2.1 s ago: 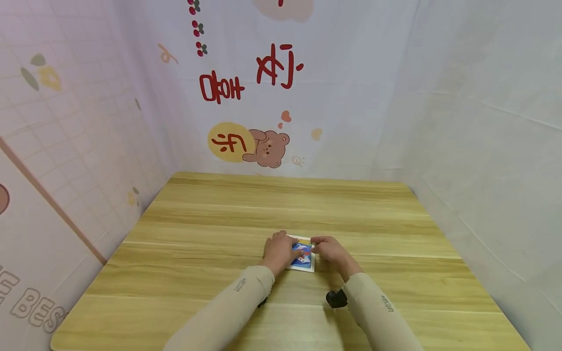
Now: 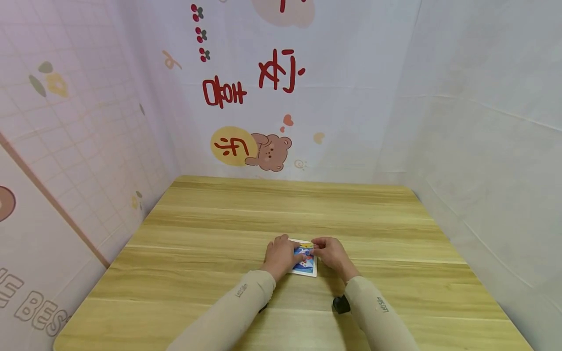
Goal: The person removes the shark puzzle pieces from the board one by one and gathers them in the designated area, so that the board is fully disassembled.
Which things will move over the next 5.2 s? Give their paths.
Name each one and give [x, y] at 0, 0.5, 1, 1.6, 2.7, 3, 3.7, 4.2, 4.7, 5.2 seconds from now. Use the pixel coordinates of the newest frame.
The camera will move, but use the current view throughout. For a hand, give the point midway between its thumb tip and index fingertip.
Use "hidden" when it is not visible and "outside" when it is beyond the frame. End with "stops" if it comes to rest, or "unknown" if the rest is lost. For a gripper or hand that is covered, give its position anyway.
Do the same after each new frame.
yellow and blue corner puzzle piece: [308, 246] [309, 244] [324, 240] stops
left hand: [303, 253] [303, 254] [303, 253] [303, 254] [298, 252] [289, 250] stops
right hand: [312, 250] [311, 246] [329, 239] [328, 243] [329, 243] [325, 240] [308, 249] [305, 252] stops

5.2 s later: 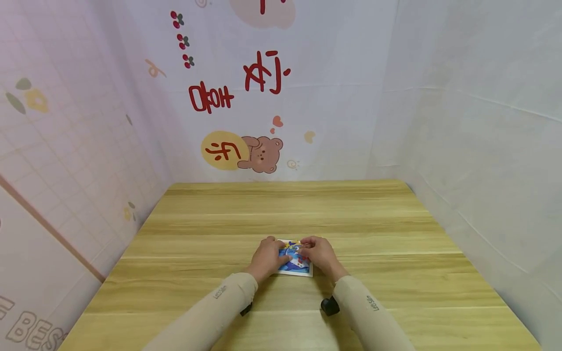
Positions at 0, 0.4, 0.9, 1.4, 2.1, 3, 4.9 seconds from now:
puzzle piece with dark blue fin: [295, 246] [294, 246] [294, 245] [309, 232] [339, 228] [338, 240] [334, 242]
right hand: [299, 250] [295, 247] [296, 247] [313, 234] [342, 227] [342, 240] [340, 242]

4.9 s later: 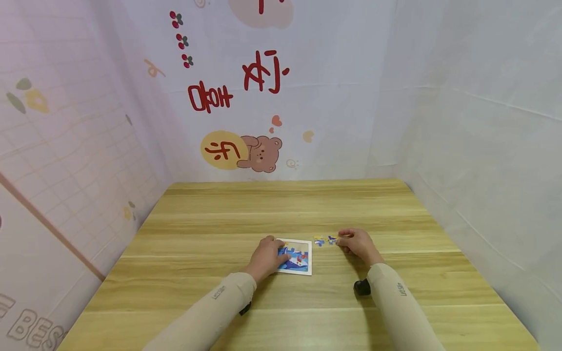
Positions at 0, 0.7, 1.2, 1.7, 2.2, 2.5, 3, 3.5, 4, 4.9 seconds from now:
right hand: [339, 240] [331, 236] [297, 241] [289, 247] [287, 248] [286, 249] [287, 250] [286, 245] [285, 244] [287, 241]

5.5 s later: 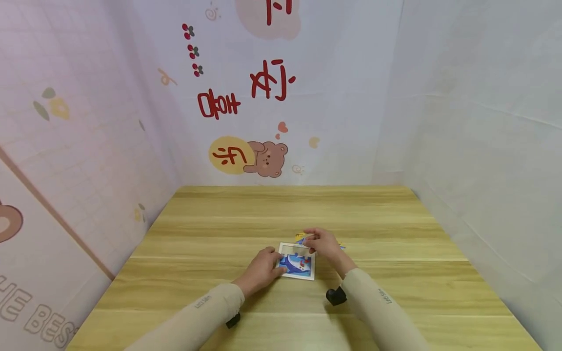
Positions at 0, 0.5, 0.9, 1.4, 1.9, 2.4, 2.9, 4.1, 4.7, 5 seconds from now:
mostly yellow corner puzzle piece: [301, 239] [331, 239] [355, 235] [357, 245] [355, 247] stops
right hand: [304, 239] [335, 238] [360, 235] [362, 246] [361, 247] [358, 249] [358, 248] [356, 244] [333, 245] [319, 252]

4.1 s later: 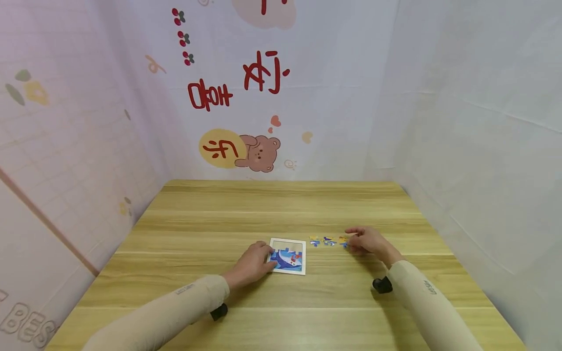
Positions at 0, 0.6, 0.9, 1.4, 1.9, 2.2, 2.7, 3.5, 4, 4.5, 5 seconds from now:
left hand: [274, 261] [280, 258] [284, 260] stops
right hand: [347, 238] [324, 240] [311, 247] [298, 254] stops

